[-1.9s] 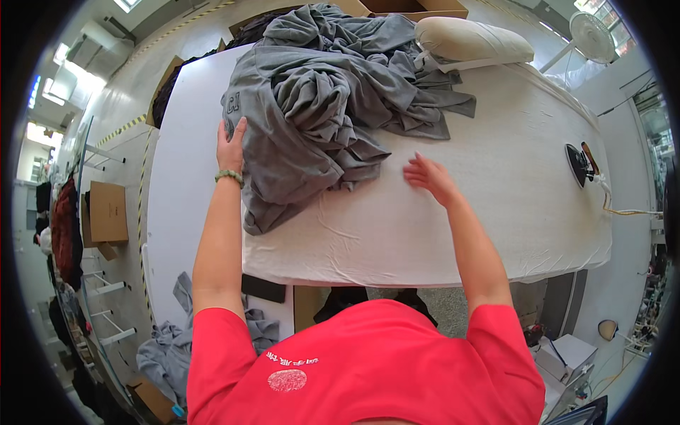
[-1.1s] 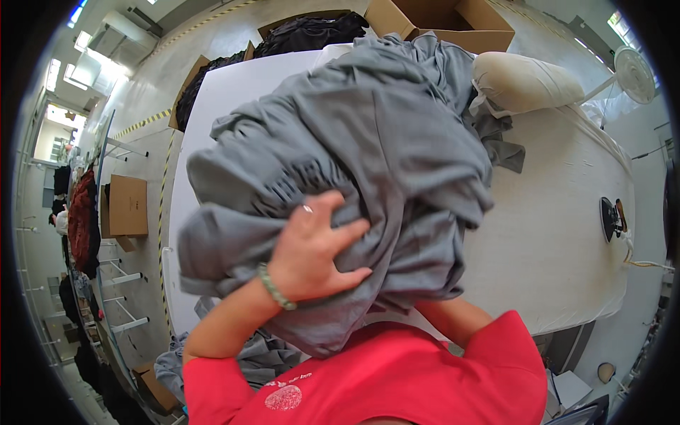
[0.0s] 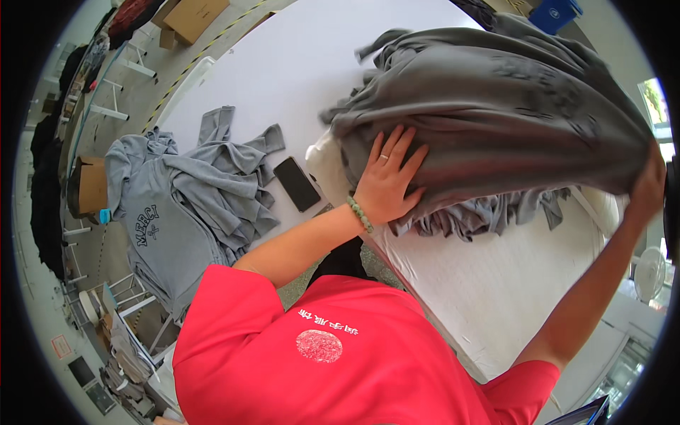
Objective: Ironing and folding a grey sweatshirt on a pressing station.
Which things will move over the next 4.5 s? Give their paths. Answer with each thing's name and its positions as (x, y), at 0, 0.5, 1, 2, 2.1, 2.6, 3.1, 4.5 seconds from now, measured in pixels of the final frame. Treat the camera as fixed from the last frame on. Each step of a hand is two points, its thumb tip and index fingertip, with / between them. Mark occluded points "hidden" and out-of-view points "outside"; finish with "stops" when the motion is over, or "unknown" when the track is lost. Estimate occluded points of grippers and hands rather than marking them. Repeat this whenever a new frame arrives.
bundle of grey sweatshirts: (494, 122) (490, 204) stops
grey hooded sweatshirt: hidden (510, 232) (480, 182) (532, 343) (531, 345) (531, 346) (558, 368) (557, 381)
black steam iron with wooden handle: (565, 332) (565, 332) (565, 332) (561, 323) (558, 330) (555, 357) stops
left hand: (417, 193)/(425, 154) (470, 270)/(485, 253) (493, 162)/(496, 146) (531, 338)/(530, 337) (525, 344)/(525, 342) (520, 348)/(523, 346) (569, 366)/(571, 366) (543, 367)/(545, 362)
right hand: (649, 150)/(648, 139) (457, 378)/(452, 378) (438, 392)/(440, 390) (562, 324)/(574, 321) (559, 333)/(571, 329) (530, 358)/(544, 353) (518, 369)/(526, 358) (535, 408)/(542, 408)

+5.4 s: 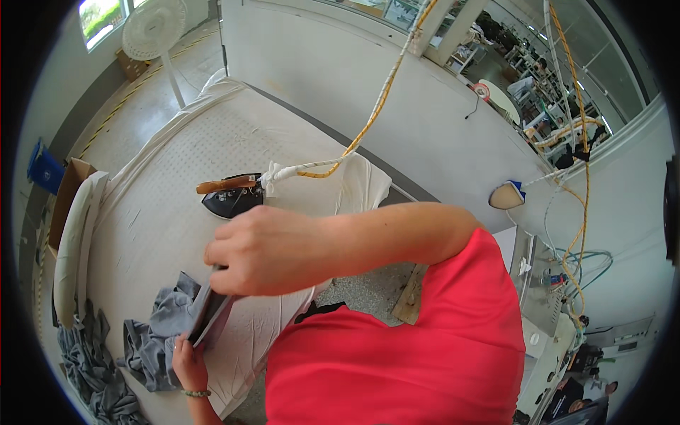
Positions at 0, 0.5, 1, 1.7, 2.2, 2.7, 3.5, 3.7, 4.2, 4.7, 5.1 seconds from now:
grey hooded sweatshirt: (175, 324) (217, 305) (189, 335) (90, 365) (148, 354) (162, 352) (191, 347) (179, 351) (183, 344) stops
black steam iron with wooden handle: (232, 195) (232, 195) (232, 195) (232, 195) (232, 195) (232, 195) (232, 195) (232, 195) (232, 195) (232, 195) (242, 205)
left hand: (183, 346)/(177, 342) (179, 361)/(167, 356) (173, 366)/(164, 363) unknown
right hand: (238, 270)/(242, 268) (279, 185)/(273, 193) (264, 206)/(261, 196) (97, 229)/(91, 221) (156, 262)/(149, 260) (216, 243)/(208, 245) (209, 266)/(211, 254) (214, 265)/(223, 254) (242, 269)/(252, 266) (240, 249)/(245, 239) (238, 196)/(228, 176)

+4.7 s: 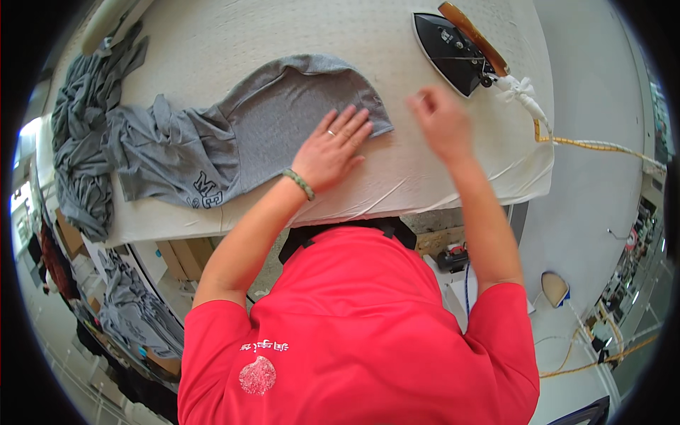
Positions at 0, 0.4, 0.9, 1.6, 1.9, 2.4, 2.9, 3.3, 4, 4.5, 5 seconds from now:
grey hooded sweatshirt: (239, 138) (235, 138) (235, 136) (237, 136) (237, 136) (237, 136) (242, 145) (232, 149) (231, 149) (223, 155) (226, 145)
black steam iron with wooden handle: (457, 50) (445, 61) (457, 73) (443, 75) (446, 127) (312, 167) (378, 143) (300, 120) (329, 126) (271, 122) (394, 126)
left hand: (363, 159)/(374, 123) (349, 163)/(343, 129) (366, 133)/(365, 102) (360, 167)/(346, 131) (373, 169)/(365, 135) (249, 195)/(240, 174) (244, 102)/(234, 101) (234, 96)/(229, 101) (259, 68)/(249, 69) (231, 91)/(225, 98) (227, 103)/(218, 102)
right hand: (412, 100)/(425, 96) (455, 53)/(467, 28) (382, 129)/(378, 109) (455, 75)/(465, 48) (452, 122)/(457, 100) (317, 177)/(322, 158) (370, 133)/(393, 132) (301, 119)/(319, 106) (333, 119)/(360, 113) (269, 123)/(288, 115) (400, 109)/(419, 113)

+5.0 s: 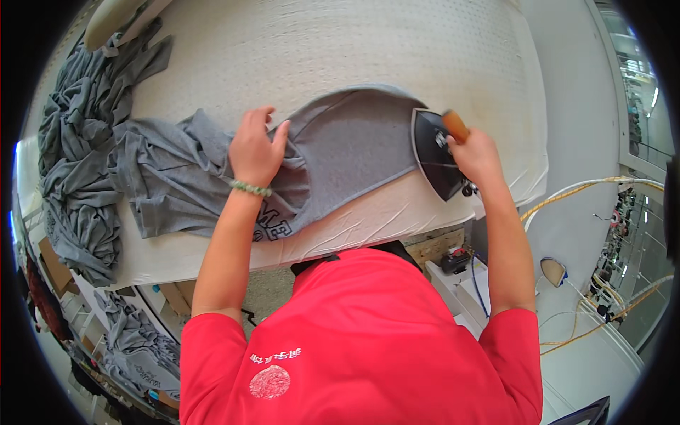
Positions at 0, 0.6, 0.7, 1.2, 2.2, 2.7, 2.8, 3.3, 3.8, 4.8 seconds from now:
grey hooded sweatshirt: (276, 170) (283, 165) (255, 167) (207, 185) outside (262, 172) (310, 231) (312, 186) (254, 57) (253, 142)
black steam iron with wooden handle: (440, 151) (478, 158) (476, 157) (260, 182) (497, 131) (507, 130) stops
left hand: (289, 124)/(277, 122) (392, 153)/(389, 139) (304, 184)/(301, 176) (273, 248)/(268, 240) unknown
right hand: (450, 137)/(461, 140) (486, 148)/(493, 159) (478, 147)/(487, 152) (268, 173)/(273, 156) (491, 103)/(501, 85) (449, 81)/(459, 51) (443, 114)/(439, 89) (480, 162)/(484, 156) (481, 110)/(480, 100) (479, 172)/(480, 166)

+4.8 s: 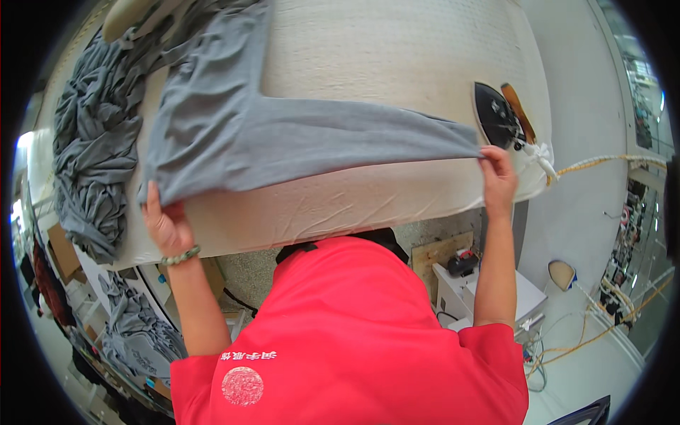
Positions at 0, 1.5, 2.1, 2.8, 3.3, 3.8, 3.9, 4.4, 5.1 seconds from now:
grey hooded sweatshirt: (250, 122) (217, 144) (225, 154) (239, 148) (243, 146) (239, 147) (233, 148) (237, 143) (252, 149)
left hand: (156, 184)/(157, 176) (89, 225)/(85, 208) (146, 220)/(136, 218) (291, 162)/(286, 151) (313, 176)/(317, 158) (293, 172)/(288, 155) (294, 156)/(287, 146) (295, 161)/(290, 151) (354, 165)/(353, 143)
right hand: (477, 159)/(479, 153) (512, 148)/(498, 123) (466, 162)/(456, 143) (459, 168)/(455, 152) (452, 153)/(457, 136) (314, 193)/(309, 167) (311, 209)/(304, 187) (321, 185)/(318, 155) (455, 155)/(455, 136)

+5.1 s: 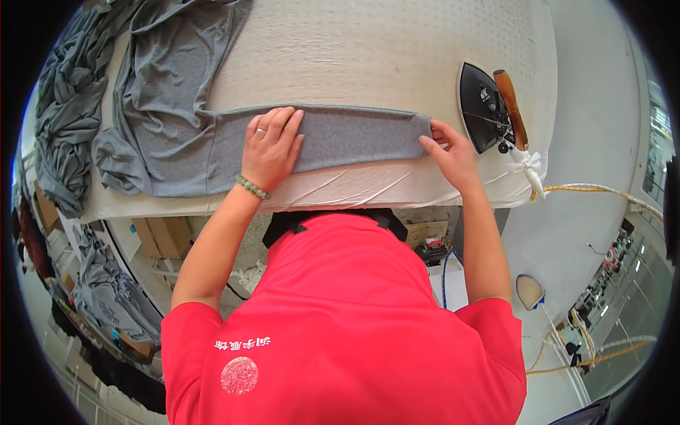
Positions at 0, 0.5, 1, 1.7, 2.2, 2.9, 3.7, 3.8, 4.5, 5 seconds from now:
grey hooded sweatshirt: (197, 112) (199, 121) (200, 118) (201, 126) (201, 126) (201, 126) (201, 126) (201, 126) (149, 113) (280, 161)
black steam iron with wooden handle: (490, 107) (490, 107) (490, 107) (469, 130) (437, 139) (304, 109) (240, 179) (250, 182) (492, 106) (495, 108)
left hand: (300, 137)/(300, 112) (398, 145)/(403, 119) (414, 148)/(418, 120) (423, 148)/(426, 113) (404, 145)/(406, 116) (248, 134)/(232, 115) (165, 202)/(164, 196) (150, 199)/(155, 195) (84, 168)/(84, 132) (138, 249)/(142, 223)
right hand: (424, 141)/(431, 120) (421, 142)/(418, 117) (426, 153)/(427, 138) (484, 129)/(489, 108) (447, 144)/(446, 122) (306, 109)/(316, 89) (255, 188)/(246, 172) (268, 193)/(261, 175) (501, 82)/(516, 74) (411, 40)/(392, 43)

